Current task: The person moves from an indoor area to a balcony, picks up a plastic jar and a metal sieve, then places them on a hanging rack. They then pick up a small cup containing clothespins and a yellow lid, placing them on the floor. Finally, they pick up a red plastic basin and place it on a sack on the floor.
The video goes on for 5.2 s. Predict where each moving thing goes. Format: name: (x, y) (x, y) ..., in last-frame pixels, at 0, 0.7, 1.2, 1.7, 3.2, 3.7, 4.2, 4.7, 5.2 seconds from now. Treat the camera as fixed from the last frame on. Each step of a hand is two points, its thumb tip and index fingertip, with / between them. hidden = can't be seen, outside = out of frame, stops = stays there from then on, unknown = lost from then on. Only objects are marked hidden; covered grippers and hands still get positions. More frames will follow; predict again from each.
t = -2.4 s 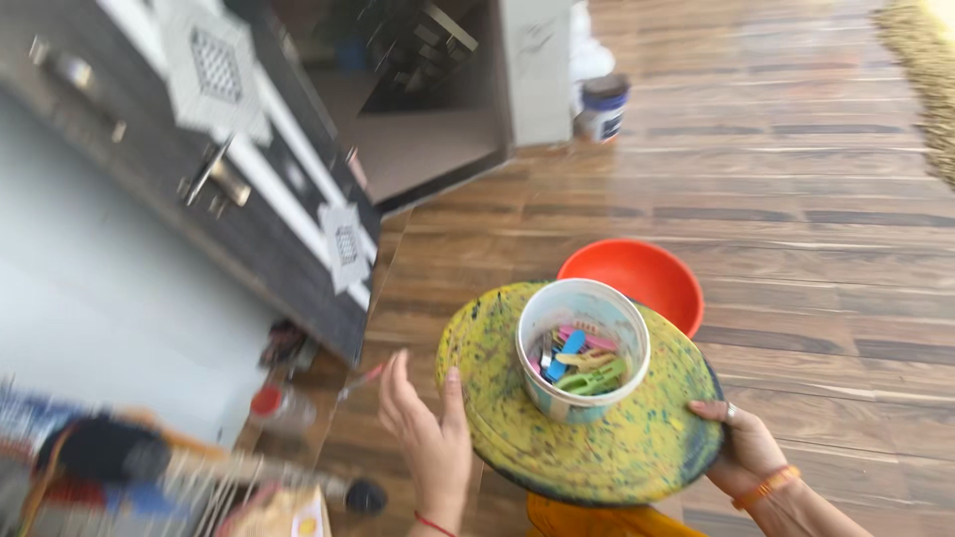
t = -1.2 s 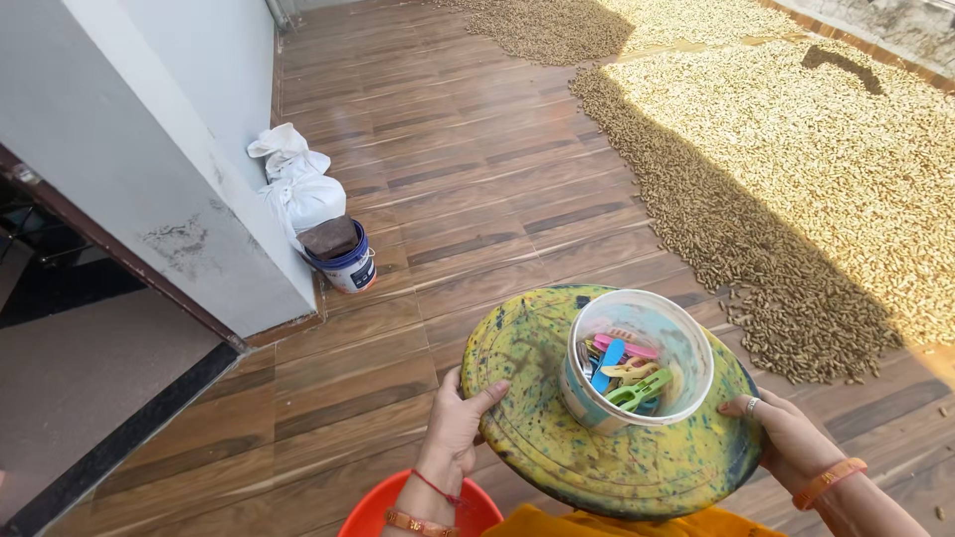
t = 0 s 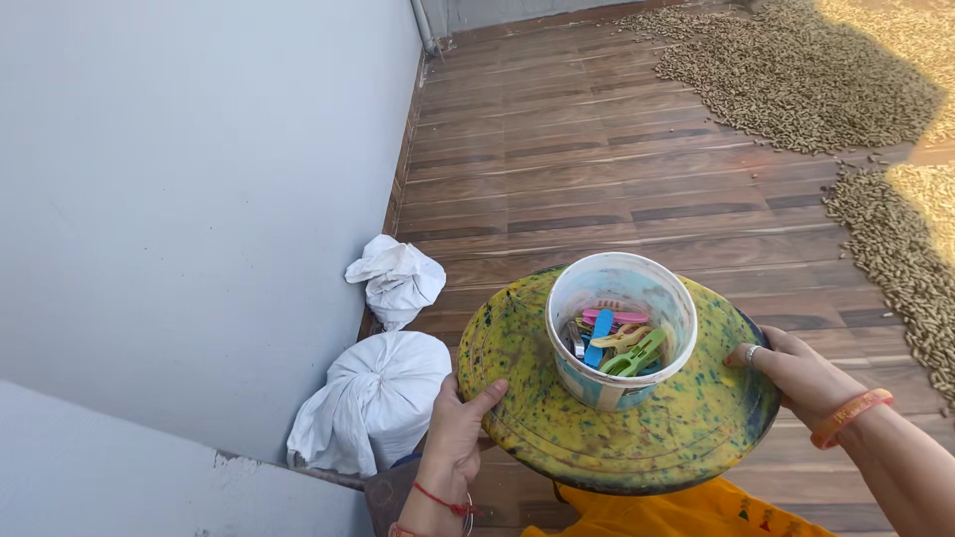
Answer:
yellow speckled oval lid: (618, 382) (490, 195) (469, 138) (432, 168) (397, 223) (397, 223) (397, 223) hidden hidden
white plastic cup of clothespins: (619, 330) (487, 165) (468, 122) (447, 173) (397, 224) (397, 224) hidden hidden hidden
left hand: (501, 379)/(483, 365) (419, 239)/(405, 243) (417, 200)/(406, 208) (422, 241)/(410, 248) (420, 278)/(392, 284) (391, 178)/(358, 169) (447, 152)/(413, 142) (549, 225)/(533, 240) (673, 425)/(670, 466)
right hand: (734, 350)/(725, 346) (574, 192)/(579, 191) (532, 138)/(529, 139) (477, 163)/(471, 157) (431, 239)/(418, 217) (394, 165)/(356, 139) (429, 145)/(382, 122) (544, 223)/(510, 224) (644, 403)/(630, 455)

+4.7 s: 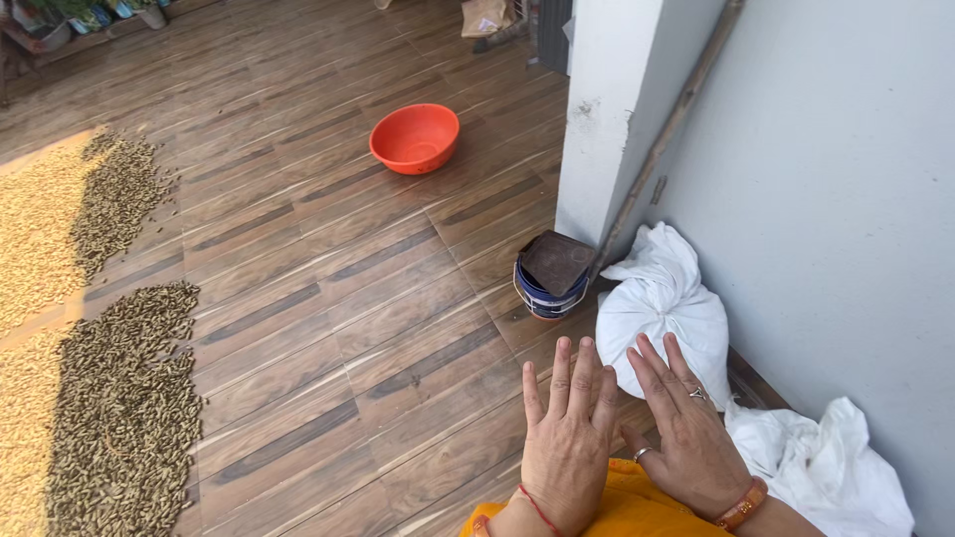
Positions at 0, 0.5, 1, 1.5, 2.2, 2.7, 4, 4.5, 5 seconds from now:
red plastic basin: (415, 139) (415, 139) (415, 139) (415, 139) (415, 139) (415, 139) hidden (371, 95) (352, 4)
left hand: (613, 426)/(605, 370) (420, 311)/(414, 274) (343, 226)/(337, 197) (331, 154)/(334, 133) (346, 117)/(350, 105) (388, 182)/(394, 178) (389, 156)/(391, 158) (365, 100)/(370, 98) outside
right hand: (624, 432)/(634, 350) (442, 314)/(436, 249) (360, 208)/(346, 159) (349, 162)/(347, 120) (359, 116)/(358, 94) (395, 187)/(400, 184) (395, 139)/(399, 142) (377, 94)/(382, 93) outside

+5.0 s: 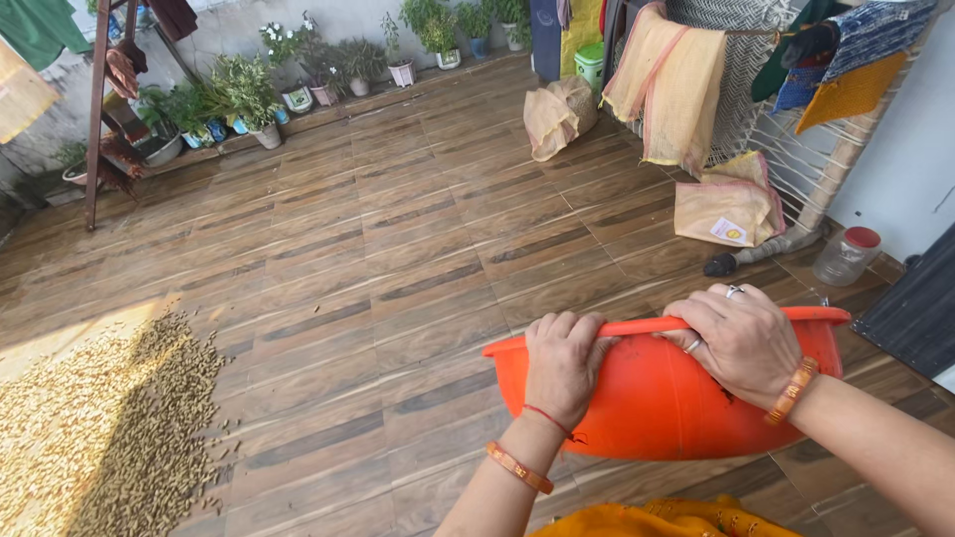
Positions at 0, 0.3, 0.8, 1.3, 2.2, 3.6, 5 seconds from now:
red plastic basin: (667, 382) (612, 312) (530, 160) (546, 83) (538, 20) (532, 71) (551, 92)
left hand: (614, 341)/(605, 320) (591, 248)/(585, 231) (517, 126)/(509, 111) (537, 45)/(534, 33) (534, 4)/outside (527, 66)/(533, 64) (544, 95)/(541, 89)
right hand: (668, 336)/(676, 315) (640, 243)/(645, 230) (549, 110)/(552, 100) (568, 51)/(572, 43) (554, 11)/(559, 5) (539, 78)/(542, 82) (554, 98)/(559, 90)

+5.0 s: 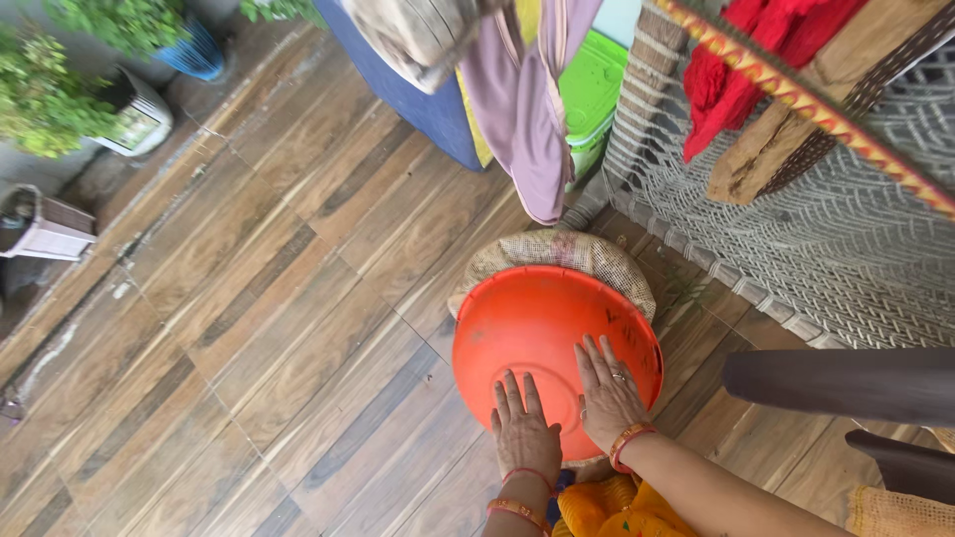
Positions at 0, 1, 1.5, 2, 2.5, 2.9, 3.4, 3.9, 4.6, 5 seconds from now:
left hand: (557, 429)/(524, 376) outside unknown
right hand: (586, 400)/(581, 346) outside unknown

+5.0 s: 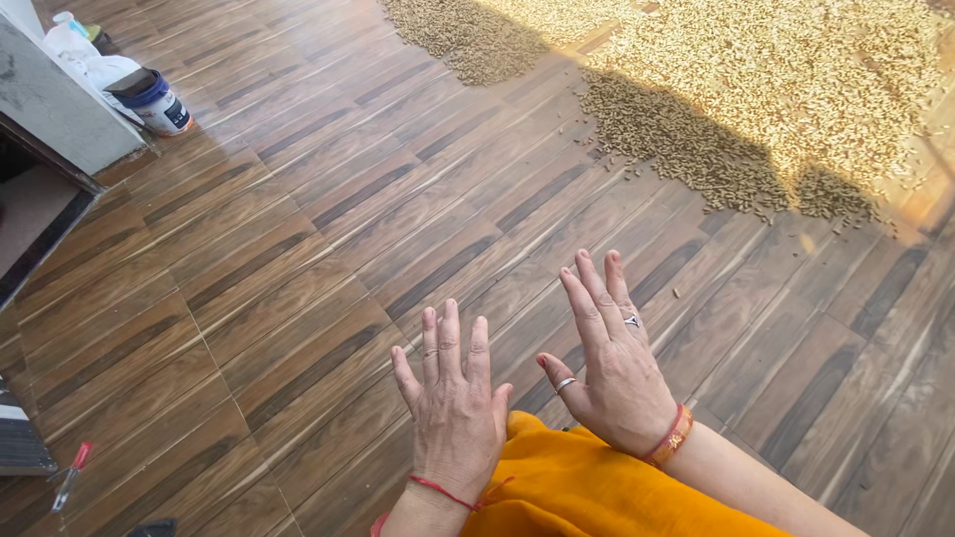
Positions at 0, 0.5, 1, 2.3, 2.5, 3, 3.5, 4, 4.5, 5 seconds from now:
left hand: (513, 392)/(483, 314) (449, 207)/(416, 143) (341, 153)/(298, 104) outside outside outside outside outside outside outside
right hand: (543, 365)/(570, 273) (466, 181)/(474, 97) (331, 102)/(313, 26) outside outside outside outside outside outside outside

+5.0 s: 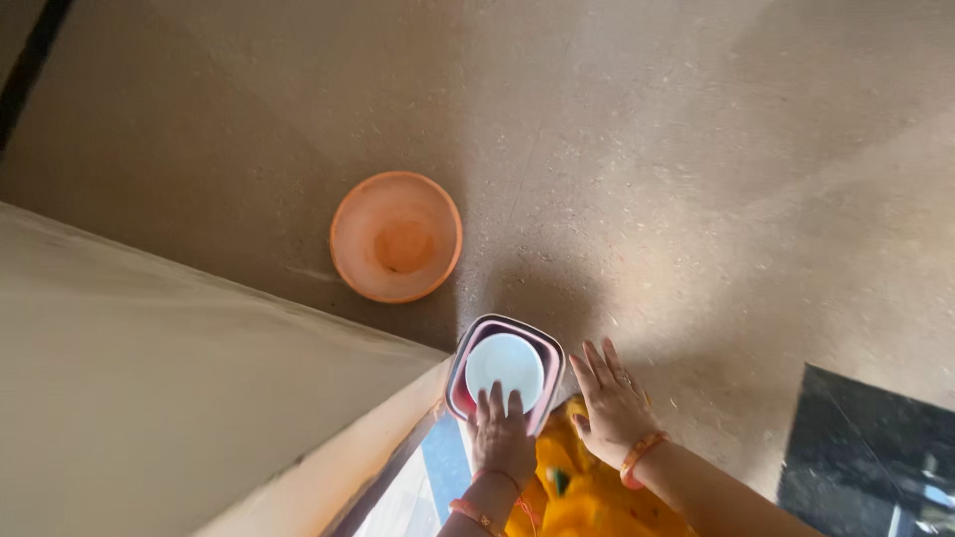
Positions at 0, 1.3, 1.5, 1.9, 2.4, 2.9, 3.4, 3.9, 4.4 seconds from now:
pink square bucket: (504, 376) (522, 248) (511, 179) (489, 258) (517, 217) outside hidden hidden hidden
round white plastic container: (504, 371) (513, 257) (499, 184) (504, 188) (506, 141) hidden hidden hidden hidden
left hand: (530, 438)/(514, 389) (479, 303)/(474, 303) (459, 242)/(446, 244) (494, 210)/(429, 191) (473, 266)/(506, 185) outside outside unknown
right hand: (576, 417)/(576, 350) (536, 363)/(538, 279) (514, 339)/(504, 261) (537, 296)/(536, 233) (574, 254)/(531, 180) outside unknown

